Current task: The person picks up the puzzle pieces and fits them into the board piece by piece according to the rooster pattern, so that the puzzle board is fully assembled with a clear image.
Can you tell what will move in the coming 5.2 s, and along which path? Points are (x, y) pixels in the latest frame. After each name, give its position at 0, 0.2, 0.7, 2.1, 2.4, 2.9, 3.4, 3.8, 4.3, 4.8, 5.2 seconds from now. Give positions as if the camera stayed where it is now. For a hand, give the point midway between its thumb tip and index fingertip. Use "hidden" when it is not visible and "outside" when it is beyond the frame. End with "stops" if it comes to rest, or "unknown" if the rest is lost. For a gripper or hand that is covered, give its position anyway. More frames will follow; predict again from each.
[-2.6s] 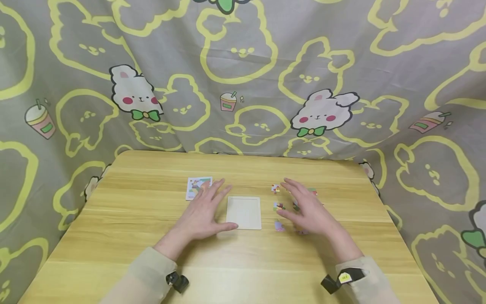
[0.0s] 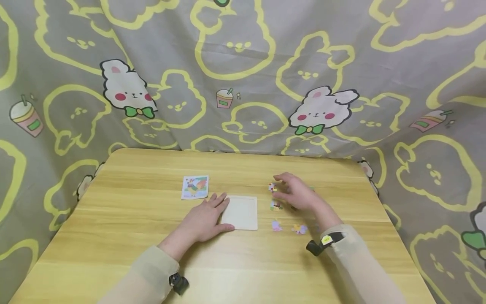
puzzle piece with rooster head: (272, 187) (272, 187) (272, 188) (269, 187) (270, 187) (272, 189) (268, 191) (259, 192) (248, 195) (241, 199) (236, 202)
right hand: (274, 186) (274, 187) (273, 190) (271, 190) (271, 188) (273, 188) (270, 190) (260, 191) (249, 193) (243, 197) (237, 199)

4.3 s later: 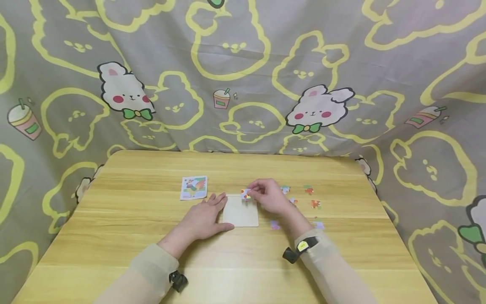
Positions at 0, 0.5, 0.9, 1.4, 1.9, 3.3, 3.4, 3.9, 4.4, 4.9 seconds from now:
puzzle piece with rooster head: (246, 194) (240, 199) (234, 202) stops
right hand: (247, 193) (241, 196) (236, 199) (233, 199) (233, 203) (236, 199) (237, 199) (253, 196) (269, 191) (283, 188)

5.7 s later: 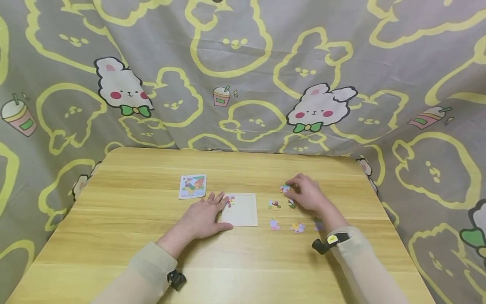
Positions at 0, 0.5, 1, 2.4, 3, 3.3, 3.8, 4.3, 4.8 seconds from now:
light blue puzzle piece: (286, 189) (285, 189) (286, 189) (277, 187) (266, 189) (259, 191) (246, 197) (242, 199) (239, 199)
right hand: (286, 190) (286, 189) (287, 190) (278, 188) (266, 191) (258, 193) (246, 198) (241, 201) (237, 201)

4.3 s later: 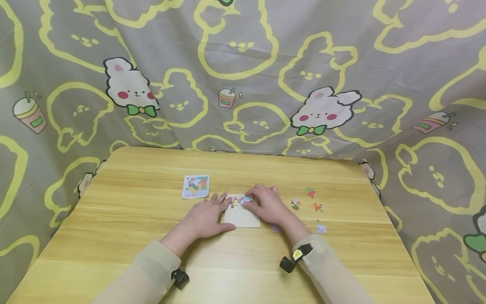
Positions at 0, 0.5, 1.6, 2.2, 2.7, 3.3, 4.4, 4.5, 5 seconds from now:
right hand: (244, 201) (240, 201) (241, 202) (241, 202) (244, 199) (257, 195) (298, 194) (301, 194) (310, 193)

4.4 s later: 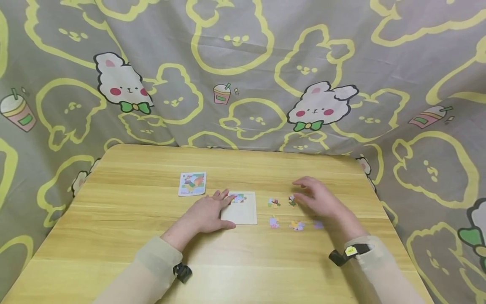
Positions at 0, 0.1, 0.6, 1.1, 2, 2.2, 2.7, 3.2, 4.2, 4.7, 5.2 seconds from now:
green and orange puzzle piece: hidden hidden (309, 188) (310, 189) (310, 187) (309, 186) (302, 183) (288, 188) (261, 195) (252, 197) (248, 198)
right hand: (295, 191) (298, 191) (307, 189) (309, 189) (312, 188) (312, 186) (304, 185) (289, 188) (261, 194) (251, 197) (249, 199)

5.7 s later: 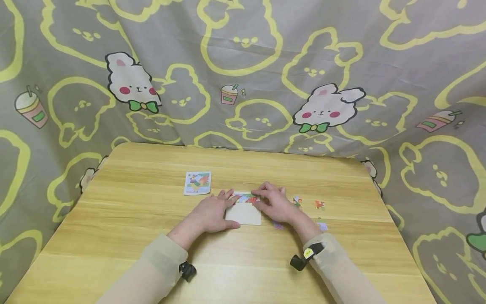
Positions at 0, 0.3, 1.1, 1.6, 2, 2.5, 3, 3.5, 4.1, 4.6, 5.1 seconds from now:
right hand: (252, 199) (250, 199) (250, 200) (250, 200) (250, 200) (250, 200) (252, 196) (266, 195) (279, 203) stops

